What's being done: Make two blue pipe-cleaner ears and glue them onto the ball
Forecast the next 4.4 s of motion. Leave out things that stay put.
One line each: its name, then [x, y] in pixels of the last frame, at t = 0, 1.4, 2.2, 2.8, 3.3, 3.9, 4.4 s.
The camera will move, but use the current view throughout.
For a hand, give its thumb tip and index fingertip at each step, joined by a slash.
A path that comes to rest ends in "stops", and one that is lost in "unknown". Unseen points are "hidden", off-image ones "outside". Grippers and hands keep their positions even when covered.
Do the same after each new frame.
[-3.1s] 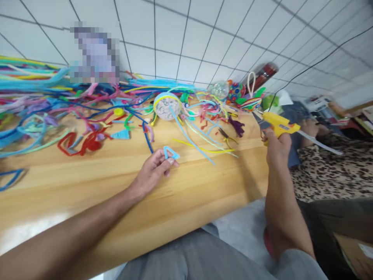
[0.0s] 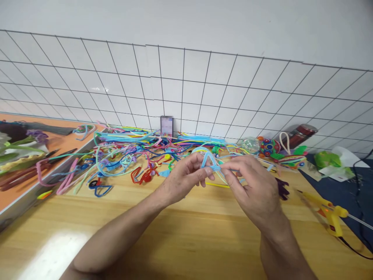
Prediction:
light blue pipe-cleaner triangle: [209, 162] [205, 164] [206, 165] [202, 160] [204, 165] [214, 159] [216, 161]
long light blue pipe cleaner: [219, 167] [228, 173] [226, 173] [257, 159] [260, 168] [263, 163] [250, 159]
left hand: [219, 169]/[209, 170] [220, 172]/[209, 175] [219, 173]/[211, 174] [217, 167]/[206, 170] [216, 171]/[205, 177] [216, 174]/[211, 161] [198, 149]/[200, 163]
right hand: [226, 168]/[222, 171] [220, 170]/[216, 173] [219, 170]/[216, 171] [212, 168]/[211, 167] [213, 168]/[212, 171] [222, 162]/[222, 167] [221, 162]/[221, 168]

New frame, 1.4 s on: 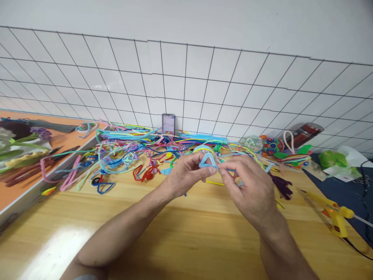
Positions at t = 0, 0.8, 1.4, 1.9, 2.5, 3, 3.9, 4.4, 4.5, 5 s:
light blue pipe-cleaner triangle: [207, 162] [209, 163] [204, 158] [207, 163] [217, 157] [219, 159] [218, 160] [217, 160] [216, 159] [208, 159]
long light blue pipe cleaner: [232, 171] [230, 171] [263, 157] [266, 166] [270, 161] [255, 157] [255, 157] [256, 157] [257, 156] [265, 161]
left hand: [224, 170]/[212, 173] [222, 172]/[213, 172] [220, 165]/[208, 168] [219, 169]/[208, 176] [219, 172]/[214, 159] [201, 147]/[202, 161] [200, 145]/[199, 158] [209, 156]/[202, 158] [202, 149]/[202, 162] [220, 169]/[210, 168]
right hand: [223, 168]/[219, 171] [222, 168]/[219, 169] [215, 166]/[214, 166] [216, 167]/[215, 169] [225, 161]/[225, 165] [224, 160]/[224, 166] [224, 161]/[225, 166] [224, 161]/[224, 165] [223, 161]/[224, 165] [216, 164]/[216, 168]

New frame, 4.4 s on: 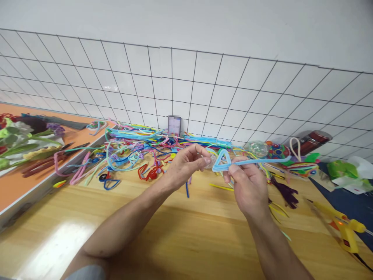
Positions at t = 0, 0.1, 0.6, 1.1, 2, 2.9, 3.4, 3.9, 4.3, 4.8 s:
light blue pipe-cleaner triangle: [222, 163] [221, 162] [214, 162] [210, 162] [211, 162] [211, 160] [211, 161] [212, 161] [213, 164] [211, 168]
long light blue pipe cleaner: [262, 161] [263, 160] [274, 165] [269, 167] [246, 157] [220, 152] [216, 154] [213, 154] [220, 165] [215, 157]
left hand: [215, 159]/[207, 160] [209, 151]/[207, 164] [226, 171]/[215, 171] [225, 173]/[213, 173] [226, 172]/[215, 175] [224, 166]/[219, 169] [225, 168]/[215, 169] [223, 166]/[219, 164] [223, 171]/[219, 163] [225, 172]/[222, 175]
right hand: [229, 164]/[229, 168] [228, 164]/[229, 168] [222, 166]/[221, 170] [219, 168]/[218, 171] [220, 166]/[218, 168] [221, 170]/[219, 166] [220, 171]/[219, 167] [219, 172]/[218, 167] [223, 170]/[223, 165] [225, 170]/[222, 166]

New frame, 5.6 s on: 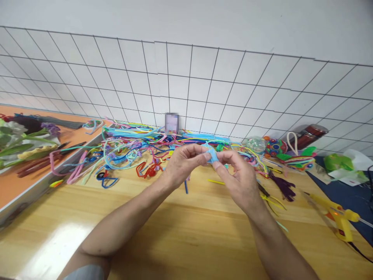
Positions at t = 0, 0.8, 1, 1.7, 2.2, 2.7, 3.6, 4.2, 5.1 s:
light blue pipe-cleaner triangle: [212, 155] [210, 155] [208, 154] [206, 151] [209, 156] [210, 156] [209, 160] [201, 154] [207, 164]
long light blue pipe cleaner: [209, 149] [204, 147] [202, 145] [209, 156] [212, 161] [218, 197] [236, 208] [223, 165] [247, 99]
left hand: [215, 157]/[210, 155] [216, 158]/[206, 163] [214, 156]/[206, 162] [207, 148]/[200, 157] [211, 154]/[203, 159] [216, 155]/[205, 162] [212, 158]/[204, 163] [206, 148]/[199, 148] [210, 163]/[208, 162]
right hand: [214, 161]/[213, 160] [212, 163]/[214, 160] [212, 163]/[213, 162] [208, 165]/[209, 161] [208, 164]/[210, 169] [211, 163]/[211, 170] [211, 165]/[216, 171] [216, 163]/[215, 163] [212, 162]/[212, 157]

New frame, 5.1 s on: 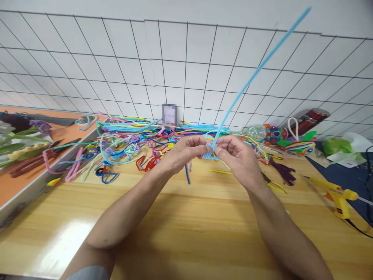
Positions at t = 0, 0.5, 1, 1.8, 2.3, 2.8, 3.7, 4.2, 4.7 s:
light blue pipe-cleaner triangle: [209, 152] [209, 153] [211, 149] [209, 142] [209, 143] [209, 141] [210, 142] stops
long light blue pipe cleaner: [252, 78] [235, 81] [286, 161] [241, 197] [235, 195] [217, 175] [221, 174] stops
left hand: [213, 150]/[210, 150] [213, 152]/[209, 153] [214, 151]/[210, 155] [209, 133]/[206, 143] [212, 135]/[207, 142] [210, 133]/[206, 141] [217, 142]/[206, 149] [215, 140]/[206, 147] [216, 141]/[207, 145]
right hand: [214, 149]/[214, 144] [213, 149]/[213, 144] [216, 145]/[217, 145] [211, 153]/[206, 149] [210, 153]/[205, 149] [209, 147]/[209, 148] [212, 149]/[215, 156] stops

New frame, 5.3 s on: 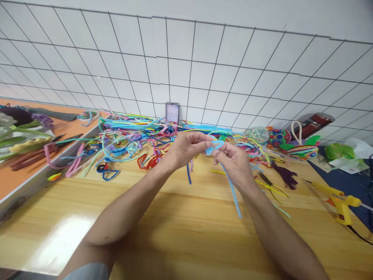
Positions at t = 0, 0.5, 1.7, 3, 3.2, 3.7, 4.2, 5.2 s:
long light blue pipe cleaner: [231, 184] [242, 201] [272, 100] [238, 198] [236, 197] [212, 175] [209, 174] [223, 170]
left hand: [217, 144]/[213, 145] [215, 141]/[206, 141] [221, 152]/[215, 156] [219, 139]/[215, 142] [219, 138]/[217, 141] [216, 136]/[209, 141] [219, 136]/[213, 142] [216, 138]/[209, 144]
right hand: [213, 151]/[217, 158] [218, 148]/[216, 143] [220, 144]/[222, 151] [216, 152]/[212, 144] [215, 152]/[211, 144] [216, 151]/[208, 146] [213, 145]/[210, 151] [212, 149]/[215, 154]

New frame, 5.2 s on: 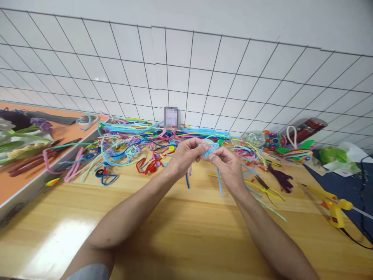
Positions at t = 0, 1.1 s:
long light blue pipe cleaner: [219, 176] [228, 177]
left hand: [213, 145]/[206, 150] [202, 142]/[205, 138]

